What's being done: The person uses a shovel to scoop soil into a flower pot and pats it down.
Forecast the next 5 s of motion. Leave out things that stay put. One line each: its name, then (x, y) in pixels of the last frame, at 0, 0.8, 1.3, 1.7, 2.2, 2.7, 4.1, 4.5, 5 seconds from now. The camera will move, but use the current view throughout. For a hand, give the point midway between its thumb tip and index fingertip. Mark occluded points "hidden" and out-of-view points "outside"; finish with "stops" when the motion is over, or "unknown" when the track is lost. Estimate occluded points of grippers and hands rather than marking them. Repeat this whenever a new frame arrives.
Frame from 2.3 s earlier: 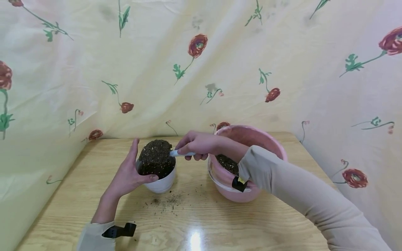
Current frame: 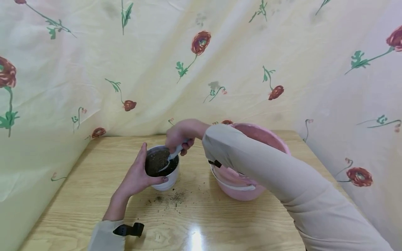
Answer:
small light blue shovel: (171, 158) (178, 144) (179, 140) (192, 137) (215, 129) (242, 126) (259, 146) (252, 144) (243, 145)
left hand: (162, 159) (163, 159) (163, 160) (163, 160) (170, 156) (189, 152) (230, 148) stops
right hand: (182, 151) (189, 135) (188, 129) (204, 127) (237, 120) (264, 123) (273, 146) (267, 142) (261, 139)

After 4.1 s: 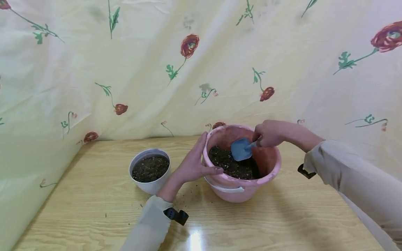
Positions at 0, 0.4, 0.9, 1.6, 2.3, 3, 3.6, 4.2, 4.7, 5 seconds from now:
small light blue shovel: (249, 147) (242, 145) (234, 146) (236, 163) (236, 159) (237, 155) (243, 153) (245, 151) stops
right hand: (263, 147) (257, 143) (251, 140) (253, 162) (253, 158) (254, 158) (261, 160) (262, 158) (265, 158) (268, 158)

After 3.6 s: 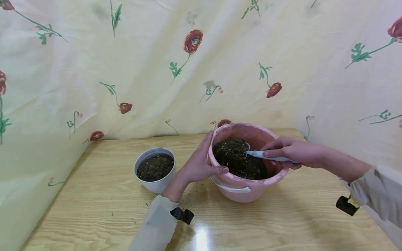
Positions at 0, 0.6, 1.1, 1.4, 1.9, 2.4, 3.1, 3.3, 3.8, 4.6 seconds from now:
small light blue shovel: (249, 152) (251, 150) (252, 149) (252, 148) (252, 149) (252, 147) (239, 148) (234, 147) (221, 145) (195, 142)
right hand: (269, 159) (269, 158) (272, 157) (276, 157) (274, 157) (272, 156) (260, 159) (254, 158) (241, 153) (216, 148)

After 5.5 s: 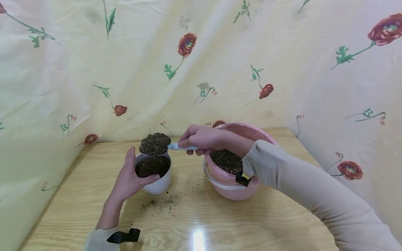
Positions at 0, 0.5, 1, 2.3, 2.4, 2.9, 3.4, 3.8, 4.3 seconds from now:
small light blue shovel: (171, 146) (166, 153) (165, 161) (161, 151) (161, 152) (172, 148) (183, 142) (203, 139) (227, 135)
right hand: (186, 149) (182, 156) (181, 161) (174, 147) (175, 147) (186, 143) (201, 136) (223, 132) (253, 130)

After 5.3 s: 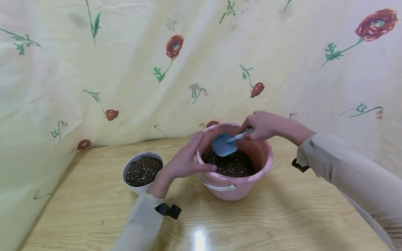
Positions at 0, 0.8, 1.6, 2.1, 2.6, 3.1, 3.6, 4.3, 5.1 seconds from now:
small light blue shovel: (234, 139) (228, 147) (230, 161) (230, 155) (232, 150) (235, 150) (236, 146) stops
right hand: (247, 138) (246, 144) (251, 157) (246, 152) (251, 153) (256, 154) (258, 152) stops

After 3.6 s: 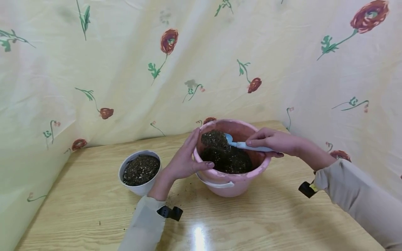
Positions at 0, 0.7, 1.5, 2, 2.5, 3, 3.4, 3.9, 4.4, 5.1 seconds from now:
small light blue shovel: (233, 144) (235, 141) (233, 141) (229, 145) (224, 146) (223, 145) (223, 145) (211, 144) (196, 146) (171, 153)
left hand: (213, 145) (213, 145) (204, 149) (195, 154) (186, 157) (180, 159) (172, 160) (165, 160) (157, 160) (146, 163)
right hand: (255, 149) (259, 148) (257, 148) (252, 154) (243, 157) (242, 161) (241, 162) (231, 161) (215, 164) (187, 167)

